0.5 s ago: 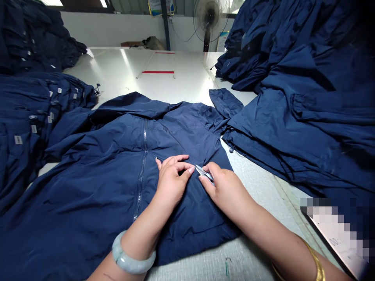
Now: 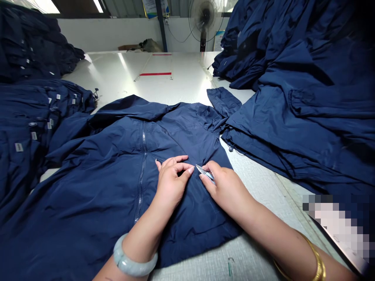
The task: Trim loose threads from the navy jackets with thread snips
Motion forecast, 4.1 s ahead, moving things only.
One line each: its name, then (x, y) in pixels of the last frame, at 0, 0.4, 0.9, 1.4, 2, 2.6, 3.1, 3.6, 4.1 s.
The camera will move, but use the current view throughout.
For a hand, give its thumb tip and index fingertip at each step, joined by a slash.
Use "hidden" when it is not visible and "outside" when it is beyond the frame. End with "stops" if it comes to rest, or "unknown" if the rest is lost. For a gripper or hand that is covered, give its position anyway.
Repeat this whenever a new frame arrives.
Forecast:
navy zippered jacket: (135, 173) (135, 173) (137, 172) (139, 170) (139, 171) (142, 171) (137, 176) (132, 185) (129, 191)
thread snips: (205, 173) (208, 170) (212, 168) (216, 161) (211, 170) (217, 164) (231, 241) (232, 240) (232, 182)
left hand: (192, 168)/(195, 170) (192, 166)/(194, 169) (193, 166)/(195, 169) (204, 177)/(200, 162) (208, 188)/(200, 162) (202, 175)/(200, 160) (202, 176)/(202, 162) (197, 173)/(199, 159) (202, 190)/(199, 173)
right hand: (204, 175)/(203, 172) (206, 173)/(206, 168) (205, 171)/(206, 166) (207, 166)/(214, 172) (205, 172)/(205, 171) (210, 174)/(211, 176) (230, 231)/(224, 227) (231, 235)/(222, 229) (223, 195)/(224, 178)

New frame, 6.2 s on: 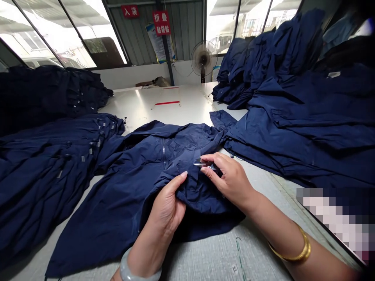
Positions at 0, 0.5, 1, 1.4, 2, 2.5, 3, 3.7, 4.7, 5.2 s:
navy zippered jacket: (154, 178) (159, 175) (161, 175) (159, 175) (161, 174) (164, 173) stops
thread snips: (205, 165) (207, 169) (207, 170) (207, 170) (208, 170) (214, 164) (212, 166) (212, 167) (209, 170) (209, 171)
left hand: (188, 174)/(185, 162) (190, 174)/(188, 163) (192, 176)/(189, 163) (191, 177)/(185, 164) (190, 177)/(186, 164) (191, 176)/(183, 163) (195, 177)/(184, 163) (196, 179)/(185, 163) (190, 180)/(184, 166) (192, 180)/(186, 166)
right hand: (203, 168)/(201, 160) (205, 172)/(204, 165) (205, 173)/(204, 165) (205, 172)/(204, 168) (205, 172)/(206, 169) (212, 167)/(212, 165) (210, 167)/(211, 165) (210, 168)/(211, 168) (208, 172)/(208, 169) (207, 173)/(207, 170)

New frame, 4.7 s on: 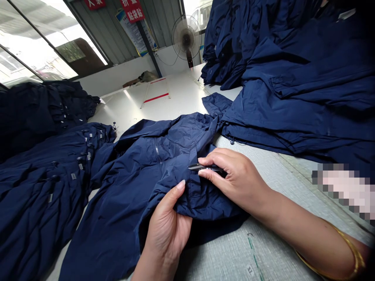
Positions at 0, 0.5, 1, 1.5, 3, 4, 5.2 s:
thread snips: (203, 168) (202, 169) (204, 166) (203, 167) (204, 168) (214, 163) (216, 165)
left hand: (183, 183)/(177, 166) (186, 183)/(179, 166) (187, 183)/(178, 165) (186, 183)/(179, 166) (188, 182)/(180, 165) (195, 185)/(179, 165) (158, 180)/(184, 162)
right hand: (201, 171)/(202, 167) (200, 172)/(201, 168) (202, 168)/(203, 166) (201, 173)/(201, 167) (202, 171)/(202, 169) (207, 164)/(207, 167) (203, 169)/(210, 176)

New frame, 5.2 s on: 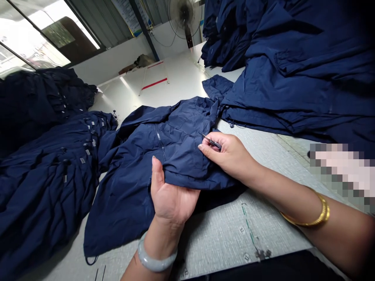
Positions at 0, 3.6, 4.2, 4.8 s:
navy zippered jacket: (155, 160) (165, 171) (163, 167) (169, 166)
thread snips: (212, 142) (184, 173) (176, 164) (179, 166)
left hand: (158, 156)/(182, 140) (94, 228)/(105, 216) (91, 222)/(92, 217) (114, 238)/(116, 230)
right hand: (200, 146)/(207, 153) (179, 175)/(186, 178) (172, 166)/(181, 171) (171, 170)/(184, 173)

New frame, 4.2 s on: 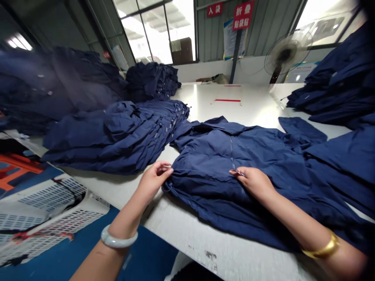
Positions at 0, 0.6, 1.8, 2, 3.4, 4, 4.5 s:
navy zippered jacket: (233, 168) (236, 170) (238, 172) (237, 172) (246, 169) (245, 171) (248, 170)
thread snips: (239, 173) (240, 175) (238, 216) (240, 214) (283, 204) (267, 192) (275, 194)
left hand: (174, 169)/(171, 167) (175, 190)/(177, 186) (189, 205)/(194, 188) (188, 208)/(192, 187) (251, 196)/(241, 177) (256, 193)/(257, 192) (258, 192)/(258, 192)
right hand: (235, 171)/(239, 180) (231, 174)/(239, 184) (237, 216)/(230, 205) (237, 220)/(231, 204) (278, 203)/(268, 198) (262, 189)/(259, 191) (265, 190)/(265, 192)

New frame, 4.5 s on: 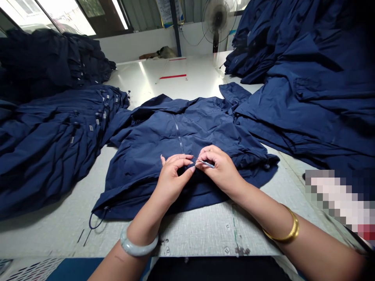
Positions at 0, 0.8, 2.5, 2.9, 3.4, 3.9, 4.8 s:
navy zippered jacket: (182, 150) (182, 150) (183, 154) (183, 156) (173, 152) (173, 155) (173, 151)
thread snips: (206, 164) (206, 163) (279, 153) (266, 190) (263, 192) (256, 193) (265, 200)
left hand: (194, 167)/(194, 167) (194, 168)/(195, 167) (191, 160)/(192, 152) (209, 199)/(209, 173) (184, 200)/(188, 175) (199, 212)/(204, 189) (190, 207)/(196, 186)
right hand: (198, 163)/(198, 166) (200, 163)/(199, 167) (259, 159)/(258, 155) (255, 190)/(250, 190) (262, 193)/(252, 190) (261, 195)/(246, 186) (270, 204)/(252, 196)

